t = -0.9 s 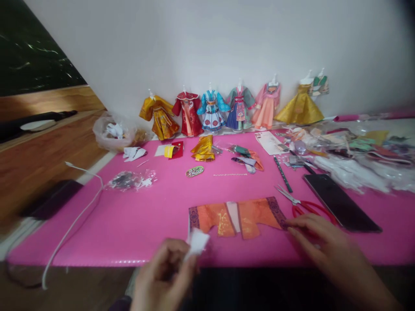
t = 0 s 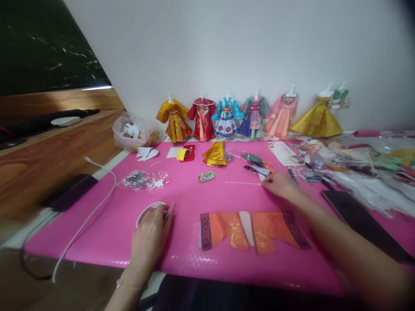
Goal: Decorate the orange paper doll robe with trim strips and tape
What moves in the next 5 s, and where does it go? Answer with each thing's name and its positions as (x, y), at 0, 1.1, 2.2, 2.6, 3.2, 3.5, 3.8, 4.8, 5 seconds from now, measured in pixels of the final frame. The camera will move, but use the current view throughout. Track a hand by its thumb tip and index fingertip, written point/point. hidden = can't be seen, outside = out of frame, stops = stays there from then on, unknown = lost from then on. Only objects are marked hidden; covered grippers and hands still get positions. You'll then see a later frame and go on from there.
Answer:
silver rhinestone trim strip: (243, 183) (246, 201) (249, 234) (253, 236) (257, 240) (263, 243) (266, 243) (279, 254) (286, 257)
left hand: (170, 212)/(168, 211) (259, 225)/(263, 220) (258, 237)/(242, 215) (263, 240)/(248, 217) (269, 246)/(249, 218) (279, 252)/(255, 218) (290, 263)/(264, 224) (300, 273)/(273, 229) (306, 275)/(279, 232)
right hand: (263, 182)/(265, 184) (252, 193)/(255, 199) (276, 247)/(275, 257) (271, 246)/(273, 257) (298, 224)/(301, 238) (284, 237)/(286, 251) (276, 247)/(271, 250) unknown

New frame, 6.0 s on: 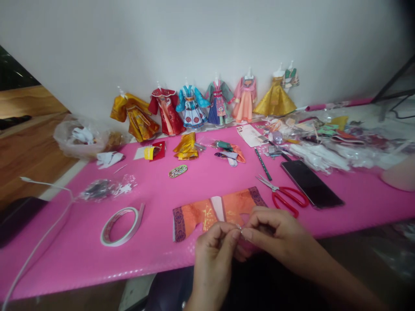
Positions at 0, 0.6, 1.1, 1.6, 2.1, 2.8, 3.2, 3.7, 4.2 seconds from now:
silver rhinestone trim strip: (241, 232) (245, 236) (246, 238) (241, 244) (237, 236) (236, 240) (234, 237) (238, 235) (236, 229)
left hand: (240, 228)/(242, 240) (218, 223)/(217, 234) unknown
right hand: (243, 228)/(254, 245) (240, 232)/(251, 242) (246, 226)/(254, 243) (236, 239)/(240, 242) (234, 237)/(237, 245) (233, 234)/(235, 243) (230, 237)/(232, 245) (234, 228)/(237, 237) (233, 231)/(234, 241)

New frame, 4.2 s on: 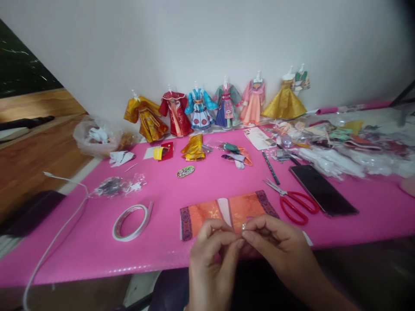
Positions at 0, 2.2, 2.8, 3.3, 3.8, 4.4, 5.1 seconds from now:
silver rhinestone trim strip: (244, 231) hidden hidden hidden (233, 233) (224, 227) (219, 223)

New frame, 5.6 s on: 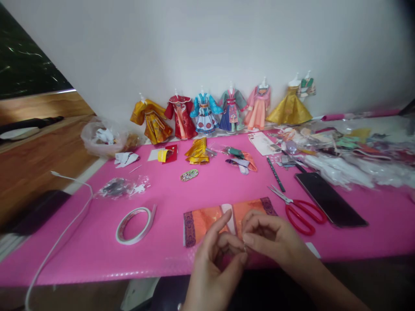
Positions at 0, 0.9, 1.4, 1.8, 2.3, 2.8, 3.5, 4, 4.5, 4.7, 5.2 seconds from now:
orange paper doll robe: (232, 216) (232, 216) (232, 216) (232, 216) (232, 216) (232, 216) (228, 233) (229, 230) (232, 227) (243, 217) (238, 219)
silver rhinestone trim strip: (245, 247) (199, 235) (189, 220) (190, 222) (190, 223) (189, 225) (187, 239) (193, 230) (191, 216) (193, 225) (200, 247)
left hand: (245, 254)/(229, 213) (206, 259)/(205, 254) (193, 241)/(192, 249) (192, 242)/(190, 253) (195, 265)/(200, 249) (192, 265)/(198, 252) (172, 241)/(178, 229) (192, 238)/(199, 228) (180, 239)/(183, 233) (181, 257)/(186, 256) (184, 241)/(191, 241)
right hand: (242, 238)/(247, 246) (195, 210)/(198, 209) (182, 197)/(184, 198) (184, 197)/(185, 199) (183, 198)/(184, 199) (186, 201)/(188, 202) (189, 225)/(190, 227) (193, 216)/(195, 221) (197, 213)/(196, 215) (202, 243)/(200, 248) (209, 260)/(207, 265)

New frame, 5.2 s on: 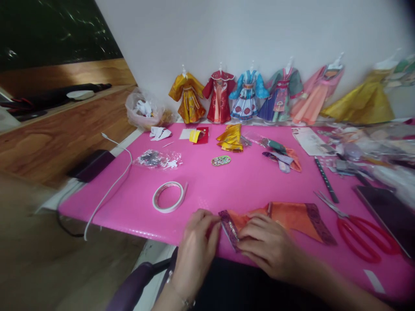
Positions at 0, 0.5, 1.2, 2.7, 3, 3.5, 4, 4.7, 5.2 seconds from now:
orange paper doll robe: (272, 216) (275, 216) (279, 214) (277, 220) (273, 226) (273, 230) (272, 229) (269, 217) (382, 208)
silver rhinestone trim strip: (232, 232) (236, 234) (238, 236) (239, 221) (241, 219) (243, 221) (243, 228) (241, 212) (371, 199)
left hand: (217, 222)/(223, 224) (225, 214)/(224, 221) (235, 222)/(227, 215) (250, 232)/(230, 205) (254, 236)/(236, 211) (257, 236)/(249, 225) (251, 218)/(244, 226) (243, 238)/(235, 239) (340, 246)/(324, 263)
right hand: (243, 248)/(239, 252) (243, 233)/(237, 236) (237, 221)/(238, 228) (234, 202)/(236, 209) (235, 198)/(239, 206) (233, 194)/(239, 202) (234, 199)/(237, 202) (244, 180)/(248, 175) (340, 131)/(353, 125)

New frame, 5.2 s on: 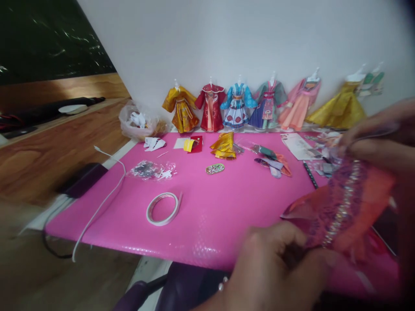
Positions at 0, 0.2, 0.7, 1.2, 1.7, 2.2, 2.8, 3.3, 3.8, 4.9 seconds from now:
orange paper doll robe: (357, 212) (279, 220) (250, 218) (250, 207) stops
silver rhinestone trim strip: (344, 205) (244, 212) (222, 212) (222, 218) (221, 220) (230, 243) (247, 283) (241, 241) (244, 252) (257, 255)
left hand: (323, 251)/(310, 269) (254, 241)/(247, 256) (219, 235)/(215, 246) (220, 204)/(227, 201) (220, 210)/(223, 198) (217, 210)/(222, 198) (219, 211)/(225, 203) (244, 243)/(241, 258) (248, 252)/(243, 271) (267, 264)/(261, 277)
right hand: (314, 144)/(324, 138) (234, 180)/(236, 176) (225, 182)/(224, 180) (224, 191)/(223, 192) (228, 195)/(228, 196) (245, 256)/(245, 265) (243, 269)/(248, 274) (240, 230)/(248, 240) (239, 240)/(245, 250) (285, 259)/(278, 255)

